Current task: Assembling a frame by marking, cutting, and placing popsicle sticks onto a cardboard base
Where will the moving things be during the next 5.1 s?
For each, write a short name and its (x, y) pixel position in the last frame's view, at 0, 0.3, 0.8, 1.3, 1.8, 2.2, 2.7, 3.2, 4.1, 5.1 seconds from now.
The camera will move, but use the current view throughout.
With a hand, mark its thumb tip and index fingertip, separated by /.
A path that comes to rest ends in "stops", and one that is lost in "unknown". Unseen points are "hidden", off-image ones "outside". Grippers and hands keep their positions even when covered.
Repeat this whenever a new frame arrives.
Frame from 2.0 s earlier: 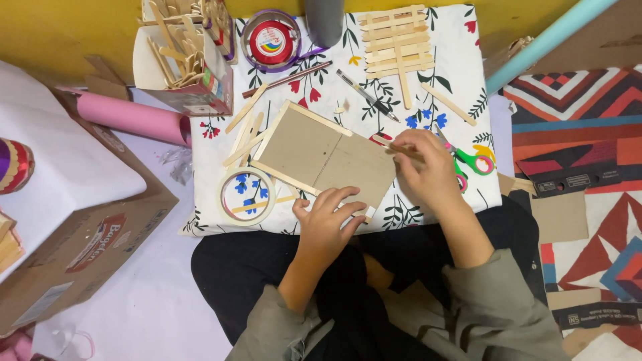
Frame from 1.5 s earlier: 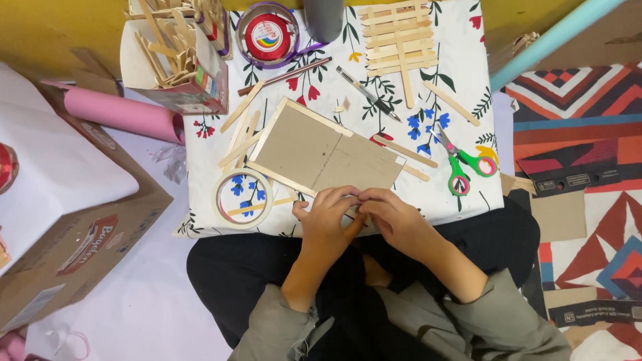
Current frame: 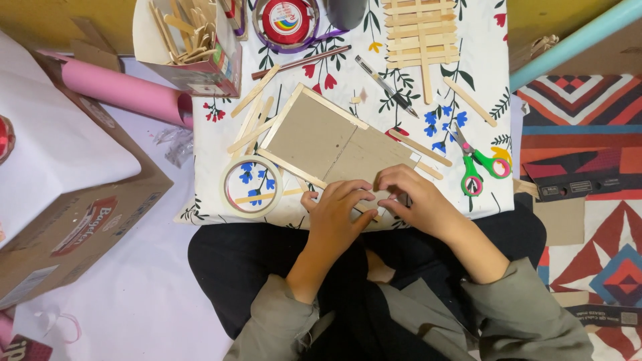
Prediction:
left hand: (377, 211)/(374, 200) (376, 212)/(372, 200) (377, 211)/(372, 200) (377, 210)/(372, 201) (378, 210)/(373, 201) (375, 222)/(370, 209) (372, 222)/(367, 212) (372, 223)/(371, 213) stops
right hand: (376, 199)/(380, 187) (377, 202)/(377, 200) (378, 203)/(384, 192) (379, 200)/(384, 194) (385, 206)/(385, 205) (381, 207)/(375, 208) (379, 209)/(371, 210) (380, 215)/(378, 215) (381, 222)/(389, 219) (389, 219)/(396, 227)

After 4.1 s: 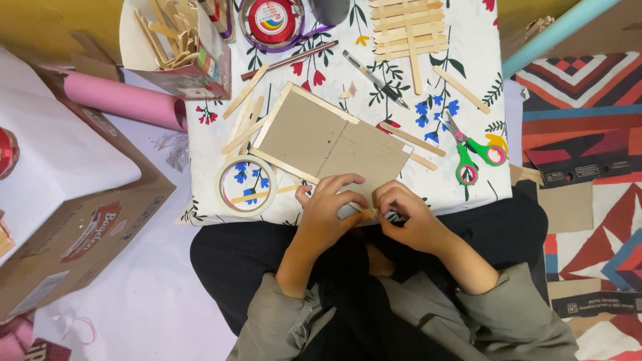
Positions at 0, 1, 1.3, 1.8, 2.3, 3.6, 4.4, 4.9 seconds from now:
small white tape backing piece: hidden hidden (382, 227) (407, 189) (434, 149) stops
left hand: (370, 218)/(366, 208) (369, 217)/(367, 206) (368, 215)/(366, 205) (367, 212)/(365, 202) (365, 212)/(366, 203) (357, 203)/(359, 200) stops
right hand: (376, 217)/(383, 213) (383, 213)/(391, 221) (385, 222)/(393, 222) (409, 187)/(403, 187) (413, 179)/(412, 172) (373, 207)/(376, 204) (372, 210)/(376, 209) (429, 169)/(427, 164)

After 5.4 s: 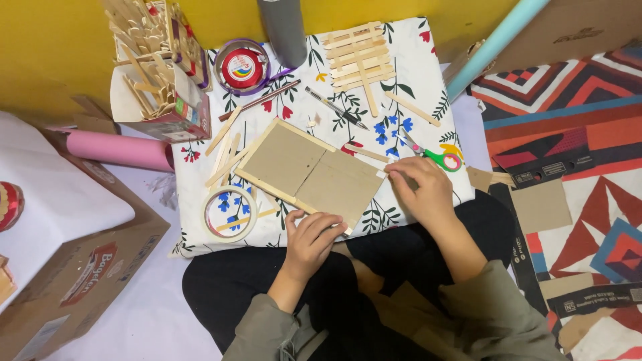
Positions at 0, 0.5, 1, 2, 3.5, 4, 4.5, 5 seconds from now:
cardboard base edged with popsicle sticks: (312, 173) (300, 161) (300, 165) (303, 166) (302, 165) stops
left hand: (340, 226)/(347, 225) (291, 226)/(303, 218) (345, 209)/(346, 195) (350, 210)/(359, 196) (348, 208)/(346, 208) (349, 208)/(346, 207) (348, 209)/(347, 197) (301, 225)/(295, 215)
right hand: (392, 172)/(389, 169) (386, 190)/(378, 186) (357, 197)/(347, 194) (370, 192)/(368, 191) (358, 195)/(355, 199) (352, 197)/(355, 200) (397, 179)/(401, 187) (385, 183)/(390, 175)

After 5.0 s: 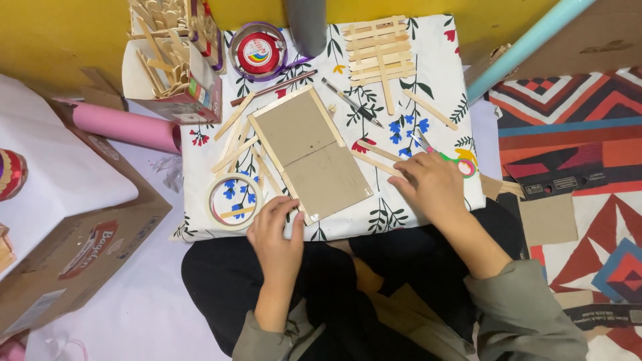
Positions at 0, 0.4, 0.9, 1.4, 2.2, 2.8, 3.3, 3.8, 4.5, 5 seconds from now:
pale popsicle stick: (378, 164) (376, 160) (387, 196) (366, 230) (338, 216) (328, 213) (327, 211) (327, 212) (332, 211) (337, 210)
left hand: (305, 213)/(300, 203) (298, 227)/(295, 219) (318, 235)/(315, 222) (342, 234)/(340, 227) (302, 229)/(298, 217) (304, 226)/(300, 219) (303, 225)/(300, 220) (304, 225)/(300, 220) stops
right hand: (393, 177)/(398, 169) (395, 168)/(400, 167) (423, 194)/(411, 190) (395, 220)/(386, 219) (359, 211)/(352, 205) (346, 207)/(340, 203) (345, 207)/(338, 203) (344, 207)/(339, 204) (360, 209)/(351, 193) (366, 207)/(365, 196)

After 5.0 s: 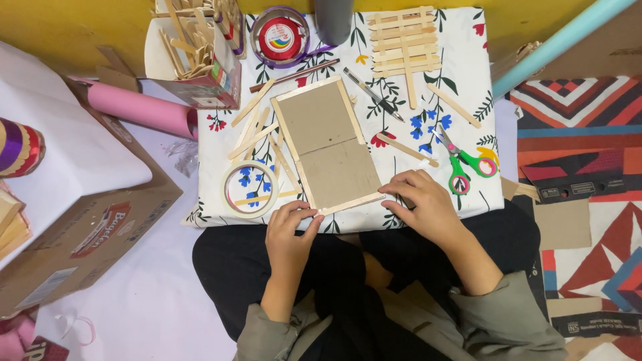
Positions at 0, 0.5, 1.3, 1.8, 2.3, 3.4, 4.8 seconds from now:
left hand: (323, 215)/(316, 214) (323, 215)/(316, 213) (323, 214)/(315, 212) (323, 212)/(320, 211) (323, 210)/(319, 210) (310, 212)/(299, 200) (311, 253)/(302, 233)

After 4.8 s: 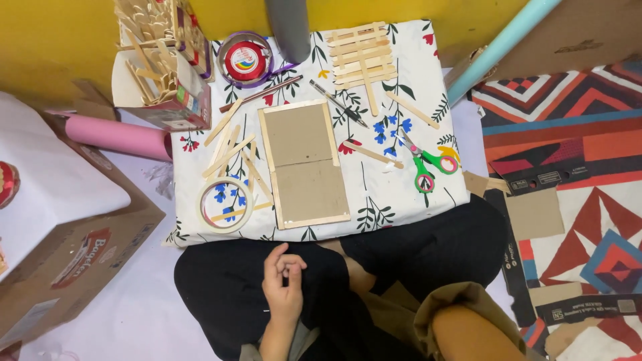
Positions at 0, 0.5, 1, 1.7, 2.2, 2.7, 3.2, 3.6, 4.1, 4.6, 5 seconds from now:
wooden popsicle stick: (412, 110) (412, 110) (412, 110) (410, 99) (405, 124) (412, 98) (419, 99) stops
yellowish popsicle stick: hidden hidden hidden hidden hidden hidden hidden (139, 69) (131, 51) (251, 139) (343, 229)
left hand: (296, 263)/(285, 245) (337, 270)/(332, 249) (333, 263)/(334, 262) (317, 240)/(327, 237) (288, 197)/(271, 175) (228, 148)/(226, 144) (226, 130)/(221, 128) (130, 73)/(129, 55) (93, 46)/(85, 30) (188, 152)/(174, 143) (324, 209)/(320, 200)

